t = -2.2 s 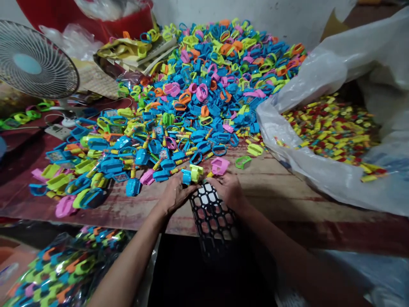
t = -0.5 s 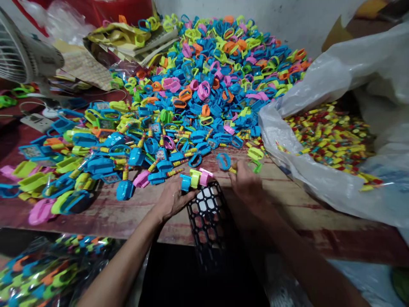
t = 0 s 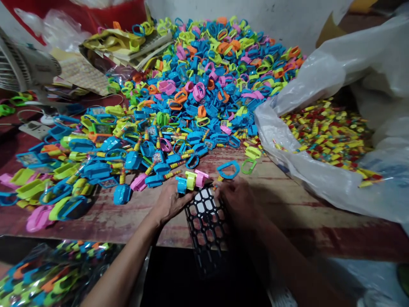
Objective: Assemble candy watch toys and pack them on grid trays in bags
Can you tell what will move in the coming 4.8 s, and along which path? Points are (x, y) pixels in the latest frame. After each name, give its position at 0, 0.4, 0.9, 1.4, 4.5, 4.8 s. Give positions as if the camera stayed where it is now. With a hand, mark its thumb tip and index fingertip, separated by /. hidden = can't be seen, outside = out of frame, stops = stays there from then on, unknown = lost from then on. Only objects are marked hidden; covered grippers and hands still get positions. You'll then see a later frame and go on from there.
black plastic grid tray: (207, 227) (205, 227) (203, 223) (203, 217) (212, 222) (202, 221)
pink candy watch toy: (201, 178) (201, 178) (200, 179) (199, 180) (198, 180) (173, 183)
blue candy watch toy: (228, 170) (217, 179) (212, 178) (210, 180) (207, 179) (183, 178)
blue candy watch toy: hidden hidden hidden hidden (218, 175) (192, 171)
left hand: (196, 190)/(197, 189) (196, 190)/(194, 191) (194, 191)/(195, 191) (194, 190)/(198, 187) (196, 193)/(199, 187) (176, 195)/(177, 188)
right hand: (216, 179)/(215, 190) (211, 185)/(211, 183) (210, 185)/(206, 184) (209, 187)/(203, 184) (214, 182)/(209, 176) (216, 154)/(205, 151)

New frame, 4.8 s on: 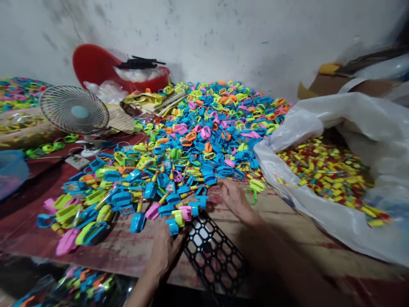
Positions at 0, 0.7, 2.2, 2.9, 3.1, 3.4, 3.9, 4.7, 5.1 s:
black plastic grid tray: (212, 254) (215, 243) (218, 242) (218, 238) (222, 237) (222, 242) (224, 241) (218, 247) (217, 252)
pink candy watch toy: (185, 212) (197, 206) (195, 205) (197, 209) (199, 206) (197, 206) stops
blue candy watch toy: (194, 208) (204, 203) stops
blue candy watch toy: (202, 201) (211, 196) stops
pink candy watch toy: hidden hidden (206, 227) (198, 227) (196, 225) (192, 226) (192, 222) stops
blue candy watch toy: hidden hidden (165, 225) (181, 224) stops
blue candy watch toy: hidden (222, 189) (222, 189) (222, 189) (222, 189) (222, 189) (222, 189) (223, 188) (225, 221)
left hand: (187, 225)/(189, 217) (192, 224)/(194, 216) (162, 236)/(157, 216) (198, 233)/(187, 203) (197, 232)/(186, 204) (195, 230)/(187, 204) (199, 224)/(195, 203) stops
right hand: (223, 187)/(214, 183) (201, 164)/(194, 164) (196, 235)/(193, 232) (199, 238)/(192, 241) (198, 237)/(190, 239) (196, 240)/(191, 239) (198, 239)/(186, 229) (223, 199)/(226, 199) (217, 223)/(217, 226)

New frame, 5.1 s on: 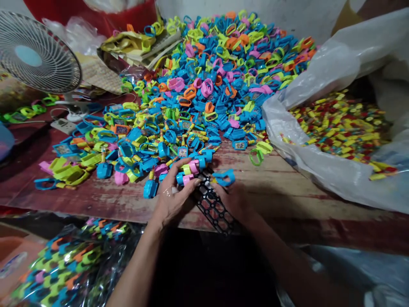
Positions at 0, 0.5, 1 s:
black plastic grid tray: (215, 204) (221, 201) (220, 197)
blue candy watch toy: (224, 178) (204, 181) (204, 179)
right hand: (216, 180)/(215, 184) (202, 186)/(198, 186) (202, 186)/(198, 184)

